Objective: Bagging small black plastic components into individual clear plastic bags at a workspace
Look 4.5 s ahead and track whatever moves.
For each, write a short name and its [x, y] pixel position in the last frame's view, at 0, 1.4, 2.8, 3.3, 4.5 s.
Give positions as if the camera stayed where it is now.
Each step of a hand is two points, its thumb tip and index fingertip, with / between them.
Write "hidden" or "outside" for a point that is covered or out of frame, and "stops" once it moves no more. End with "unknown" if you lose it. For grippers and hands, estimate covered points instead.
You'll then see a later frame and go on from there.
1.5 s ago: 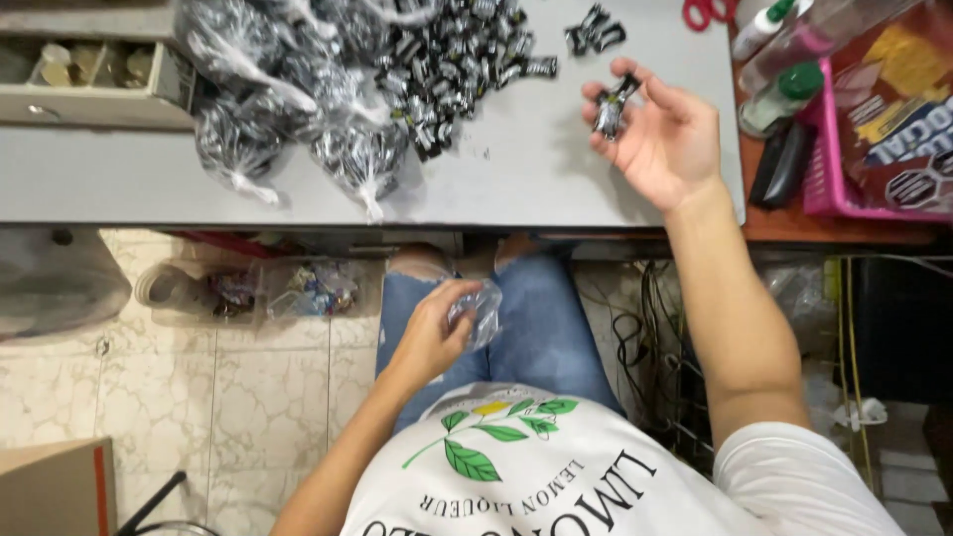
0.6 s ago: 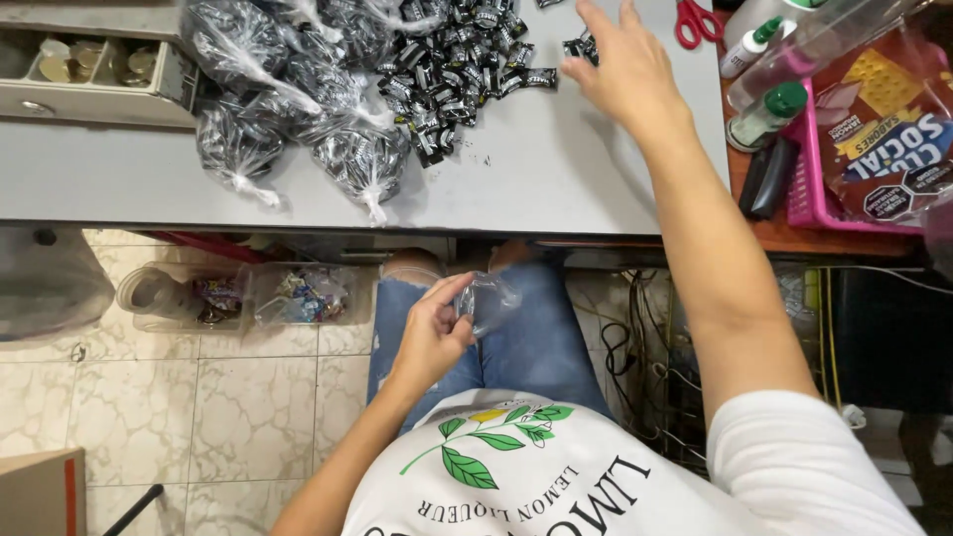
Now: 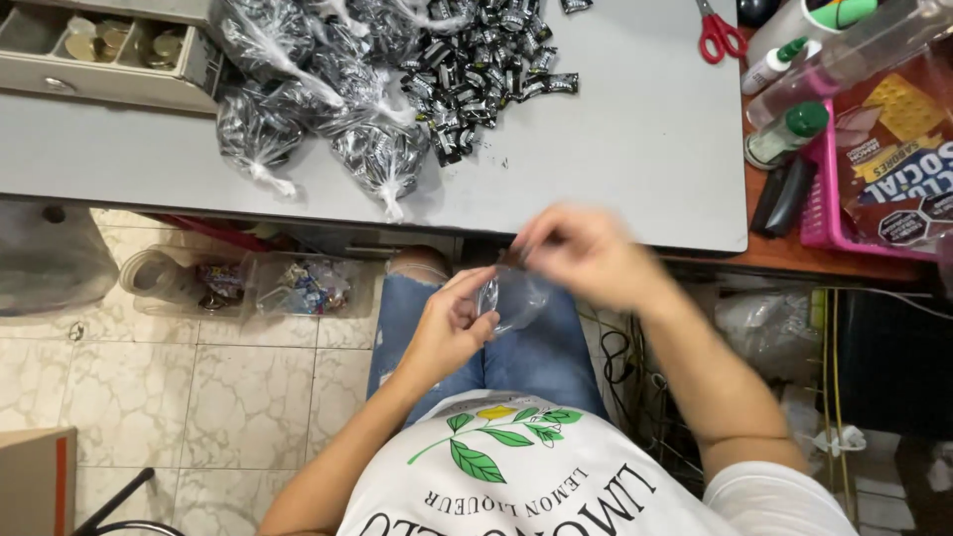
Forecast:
small clear plastic bag: [511, 299] [486, 291] [500, 300] [511, 267] [506, 284]
bunch of small black wrapped pieces: hidden hidden [640, 14] [519, 223] [503, 280]
left hand: [495, 314]/[501, 270] [485, 311]/[489, 260] [478, 311]/[488, 274] [492, 287]/[485, 227] [511, 298]/[505, 244]
right hand: [531, 258]/[531, 253] [510, 303]/[490, 302] [614, 19]/outside [515, 242]/[511, 224] [539, 302]/[502, 262]

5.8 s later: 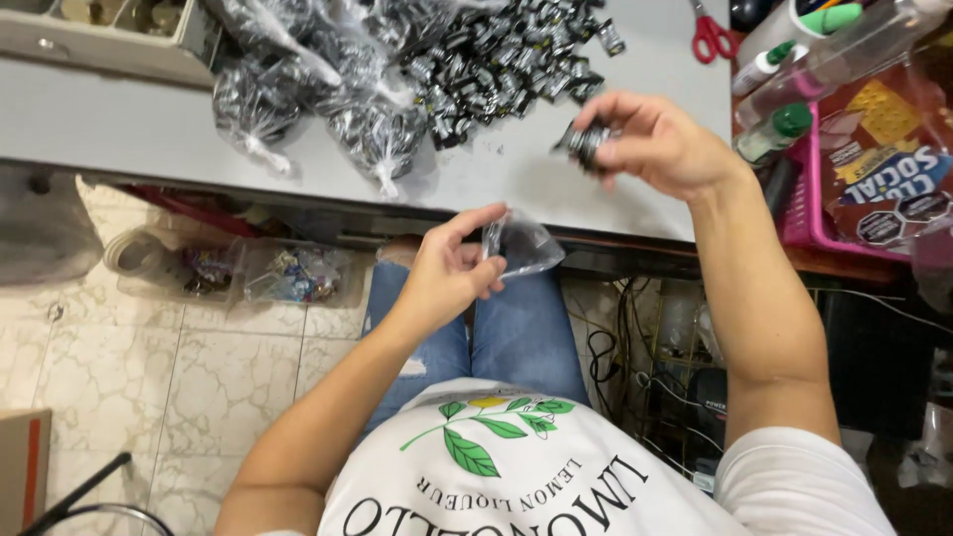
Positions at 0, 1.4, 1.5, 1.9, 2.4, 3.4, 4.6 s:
small clear plastic bag: [520, 247] [509, 238] [511, 235] [526, 239] [503, 243] [501, 242] [479, 244]
bunch of small black wrapped pieces: hidden hidden hidden hidden [587, 89] [610, 57] hidden
left hand: [503, 261]/[506, 207] [490, 256]/[490, 200] [491, 252]/[493, 197] [506, 256]/[507, 196] [487, 261]/[486, 204] [482, 262]/[481, 203] [469, 263]/[470, 206]
right hand: [596, 158]/[578, 131] [594, 85]/[584, 68] [607, 82]/[601, 76] [535, 208]/[520, 157] [567, 99]/[581, 91] [597, 62]/[601, 44] [485, 315]/[474, 285]

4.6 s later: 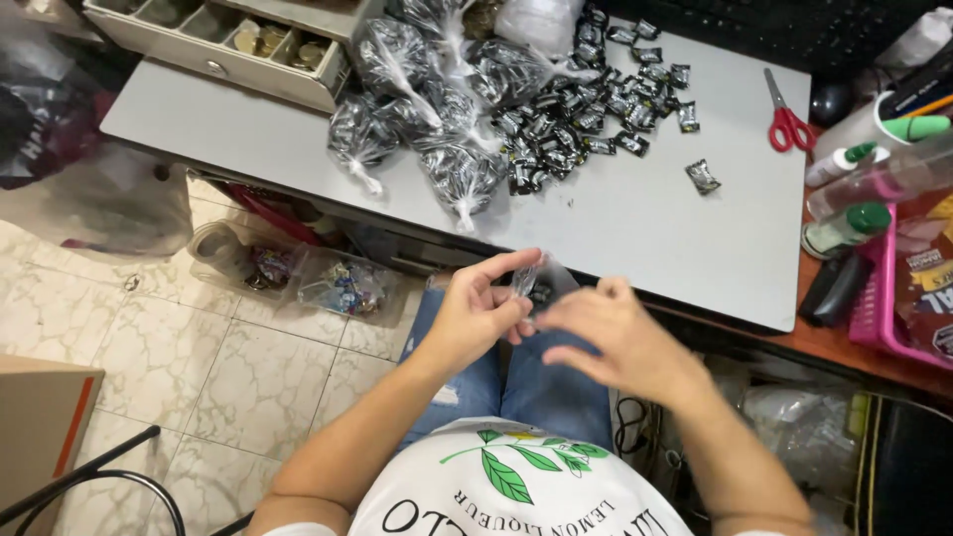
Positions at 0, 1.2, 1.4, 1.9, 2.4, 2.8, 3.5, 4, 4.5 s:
small clear plastic bag: [539, 290] [467, 329] [468, 322] [488, 357] [507, 356] [512, 351] [504, 344] [477, 171] [446, 8]
left hand: [527, 306]/[537, 254] [490, 349]/[495, 357] [487, 349]/[486, 350] [488, 350]/[486, 359] [496, 349]/[519, 337] [495, 349]/[495, 344] [511, 369]/[501, 349] [442, 180]/[462, 188] [484, 49]/[481, 23]
right hand: [538, 357]/[532, 328] [561, 335]/[541, 348] [517, 358]/[512, 355] [499, 350]/[495, 352] [513, 347]/[524, 325] [498, 358]/[513, 341] [509, 345]/[511, 350] [566, 317]/[562, 311] [601, 71]/[596, 70]

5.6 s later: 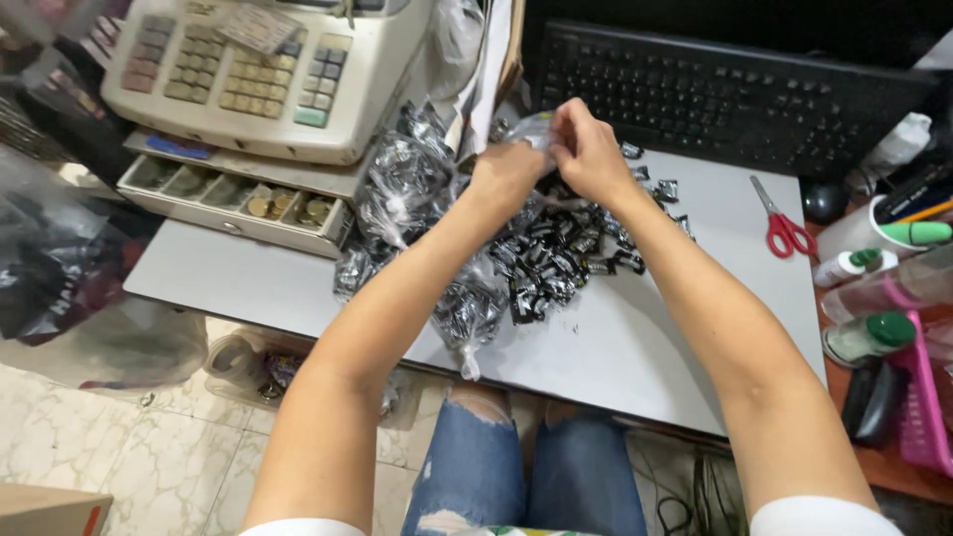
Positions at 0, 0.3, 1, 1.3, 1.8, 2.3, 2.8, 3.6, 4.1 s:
small clear plastic bag: hidden hidden hidden hidden hidden [474, 211] [537, 362] outside [532, 483]
pack of clear plastic bags: [533, 137] [540, 142] [539, 101] [531, 108] [548, 124] [537, 127] [535, 144] [532, 169] [532, 169]
left hand: [529, 164]/[530, 173] [524, 140]/[535, 146] [500, 107]/[515, 79] [489, 89]/[503, 88] [528, 142]/[525, 136] [454, 204]/[434, 223] [540, 424]/[498, 411] outside [532, 493]/[548, 473]
right hand: [559, 148]/[558, 132] [554, 151]/[552, 117] [555, 162]/[552, 159] [538, 167]/[533, 161] [534, 152]/[537, 132] [537, 164]/[526, 142] [538, 459]/[560, 430] [708, 258]/[699, 264] [676, 323]/[681, 329]

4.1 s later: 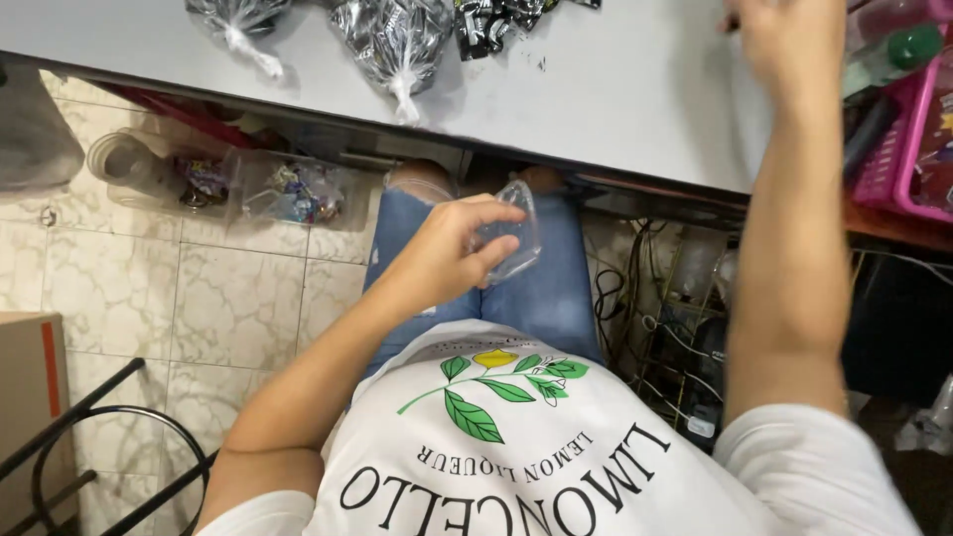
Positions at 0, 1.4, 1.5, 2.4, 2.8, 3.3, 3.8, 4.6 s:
small clear plastic bag: [509, 234] [537, 231] [542, 235] [554, 180] [561, 195] [569, 196] [565, 191] [543, 193]
bunch of small black wrapped pieces: hidden outside outside [596, 149] [596, 170] [608, 139] [616, 138] hidden
left hand: [510, 243]/[527, 222] [510, 245]/[538, 217] [513, 247]/[542, 216] [550, 197]/[563, 157] [555, 212]/[566, 151] [563, 216]/[571, 150] [566, 213]/[568, 148] [549, 212]/[562, 164]
right hand: [700, 29]/[707, 34] outside outside [577, 177]/[563, 146] [573, 198]/[557, 171] [569, 141]/[570, 110] [600, 141]/[584, 121] [561, 202]/[553, 174]

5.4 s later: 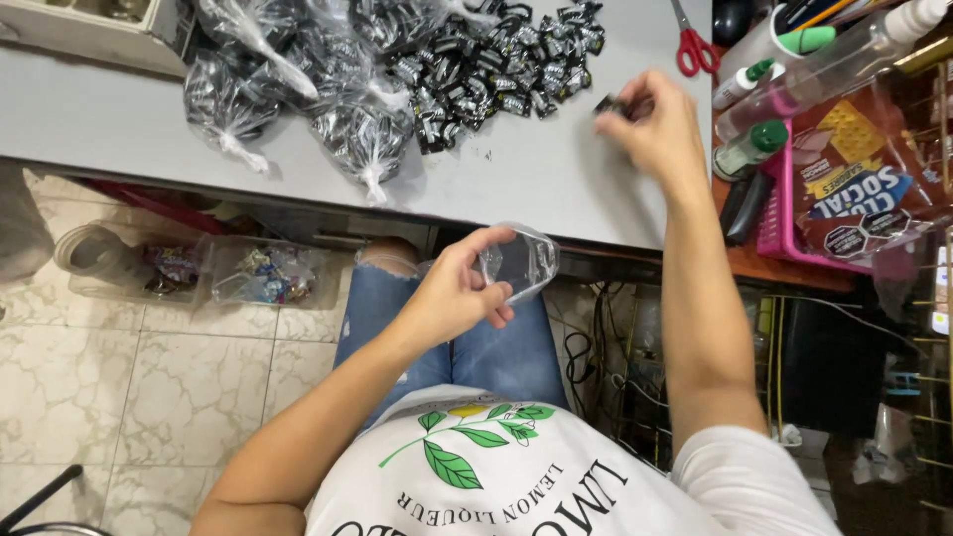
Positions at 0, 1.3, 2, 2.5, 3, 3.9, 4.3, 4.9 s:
small clear plastic bag: [520, 262] [541, 259] [537, 246] [529, 246] [529, 246] [519, 256] [543, 298] [513, 258]
bunch of small black wrapped pieces: [616, 107] [617, 116] [553, 209] hidden hidden hidden hidden hidden
bunch of small black wrapped pieces: hidden hidden hidden hidden [615, 63] [578, 46] [645, 67] hidden
left hand: [508, 289]/[515, 236] [529, 279]/[541, 222] [528, 263]/[531, 211] [521, 268]/[528, 215] [518, 265]/[528, 217] [512, 285]/[523, 223] [528, 312]/[552, 266] [507, 287]/[512, 215]
right hand: [598, 125]/[622, 107] [608, 123]/[608, 95] [545, 233]/[528, 213] [592, 90]/[568, 21] [622, 62]/[618, 53] [565, 60]/[562, 42] [633, 73]/[645, 48] [537, 232]/[520, 198]

